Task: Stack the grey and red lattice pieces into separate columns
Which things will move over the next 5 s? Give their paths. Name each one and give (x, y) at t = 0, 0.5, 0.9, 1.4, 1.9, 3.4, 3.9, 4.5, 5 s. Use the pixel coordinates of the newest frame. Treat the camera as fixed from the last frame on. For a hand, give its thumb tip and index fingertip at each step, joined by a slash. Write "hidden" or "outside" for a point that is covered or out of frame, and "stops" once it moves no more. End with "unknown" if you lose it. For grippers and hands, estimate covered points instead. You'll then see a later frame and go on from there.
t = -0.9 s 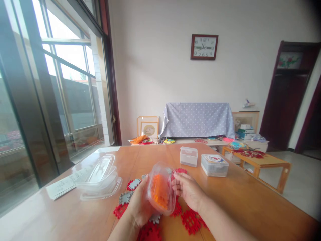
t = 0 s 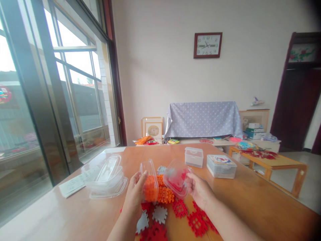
clear plastic tub: (148, 181) (137, 176) (140, 173) (137, 175) (150, 178) (146, 159) (136, 170) stops
clear plastic lid: (177, 178) (178, 179) (177, 178) (178, 180) (175, 171) (148, 157) (135, 166) stops
left hand: (147, 175)/(142, 173) (133, 173)/(131, 170) (130, 173)/(135, 170) (124, 178)/(132, 173) (140, 176)/(146, 176) (124, 181)/(124, 178) (123, 182)/(123, 180) (143, 181)/(142, 180) (168, 214)/(164, 195)
right hand: (187, 174)/(189, 176) (188, 174)/(190, 177) (190, 173)/(189, 175) (190, 173)/(190, 175) (191, 168)/(192, 170) (149, 168)/(148, 165) (140, 176)/(137, 173) (159, 189)/(154, 180) (181, 167)/(182, 165)

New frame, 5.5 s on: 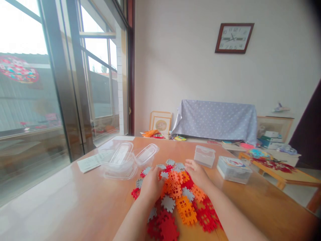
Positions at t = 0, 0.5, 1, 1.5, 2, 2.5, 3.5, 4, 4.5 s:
left hand: (165, 178)/(164, 174) (169, 183)/(164, 171) (162, 180)/(163, 178) (163, 170)/(165, 171) (165, 170)/(165, 169) (170, 189)/(168, 181) (162, 183)/(164, 176) (156, 171)/(153, 167) (159, 177)/(153, 170)
right hand: (185, 167)/(184, 162) (195, 184)/(189, 171) (189, 175)/(187, 164) (187, 179)/(181, 173) (184, 172)/(183, 170) (166, 173)/(169, 172) (175, 173)/(173, 172) (199, 229)/(195, 190) (186, 187)/(182, 177)

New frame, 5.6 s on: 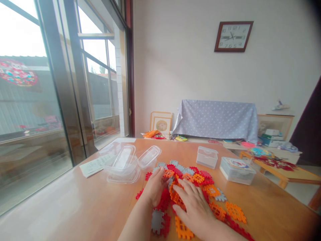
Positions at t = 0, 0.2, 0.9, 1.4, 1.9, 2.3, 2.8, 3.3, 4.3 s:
pile of red, grey and orange lattice pieces: (178, 191) (178, 190) (184, 191) (180, 192) (181, 192) (178, 188) (177, 191) (185, 191) (183, 200)
right hand: (179, 204)/(174, 187) (186, 192)/(183, 184) (209, 196)/(213, 186) (200, 187)/(196, 183) (200, 202)/(197, 190) (185, 174)/(185, 172) (184, 186)/(181, 182) (225, 172)/(223, 165) (227, 167)/(247, 162)

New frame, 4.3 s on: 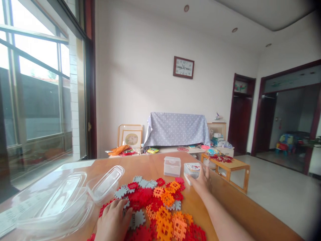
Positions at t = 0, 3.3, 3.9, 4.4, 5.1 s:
clear hinged box with picture label: (194, 172) (149, 189) (138, 190) (139, 188) (131, 185)
left hand: (128, 208)/(127, 203) (147, 206)/(123, 190) (135, 204)/(117, 186) (129, 206)/(120, 183) (124, 202)/(111, 182)
right hand: (188, 174)/(202, 165) (160, 186)/(160, 185) (161, 187)/(161, 187) (161, 188)/(161, 187) (157, 188)/(155, 187)

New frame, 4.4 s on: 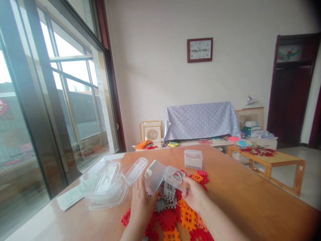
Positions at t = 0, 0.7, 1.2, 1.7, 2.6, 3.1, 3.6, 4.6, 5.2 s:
clear hinged box with picture label: (160, 177) (154, 173) (152, 173) (156, 169) (173, 166) (194, 144) (192, 149) stops
pile of red, grey and orange lattice pieces: (169, 211) (169, 211) (169, 211) (169, 211) (169, 211) (169, 211) (169, 211) (166, 206) (174, 203)
left hand: (154, 190)/(144, 171) (149, 187)/(137, 170) (149, 182)/(134, 172) (145, 180)/(146, 177) (147, 179)/(150, 178) (145, 180)/(146, 179) (146, 179)/(146, 179) (155, 200)/(156, 195) (151, 184)/(147, 181)
right hand: (182, 178)/(181, 177) (177, 177)/(176, 177) (176, 178)/(174, 176) (176, 178)/(179, 170) (189, 167)/(186, 167) (202, 144)/(204, 148) (200, 150)/(202, 155) (183, 176)/(181, 171) (195, 172)/(196, 169)

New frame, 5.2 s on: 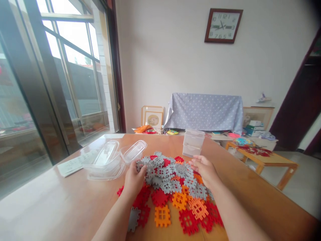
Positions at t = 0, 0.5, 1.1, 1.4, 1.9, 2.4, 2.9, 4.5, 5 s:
pile of red, grey and orange lattice pieces: (171, 186) (172, 186) (173, 188) (173, 186) (169, 185) (164, 188) (161, 188) (143, 190) (151, 179)
left hand: (147, 165)/(143, 162) (147, 164)/(138, 156) (147, 167)/(143, 157) (168, 202)/(164, 169) (160, 176)/(161, 179) (146, 165)/(145, 164) (138, 165)/(139, 165) unknown
right hand: (192, 160)/(193, 157) (187, 170)/(186, 162) (185, 174)/(183, 159) (186, 210)/(177, 171) (179, 179)/(174, 169) (171, 173)/(169, 162) (159, 236)/(150, 193) (166, 172)/(161, 168) (158, 153)/(160, 150)

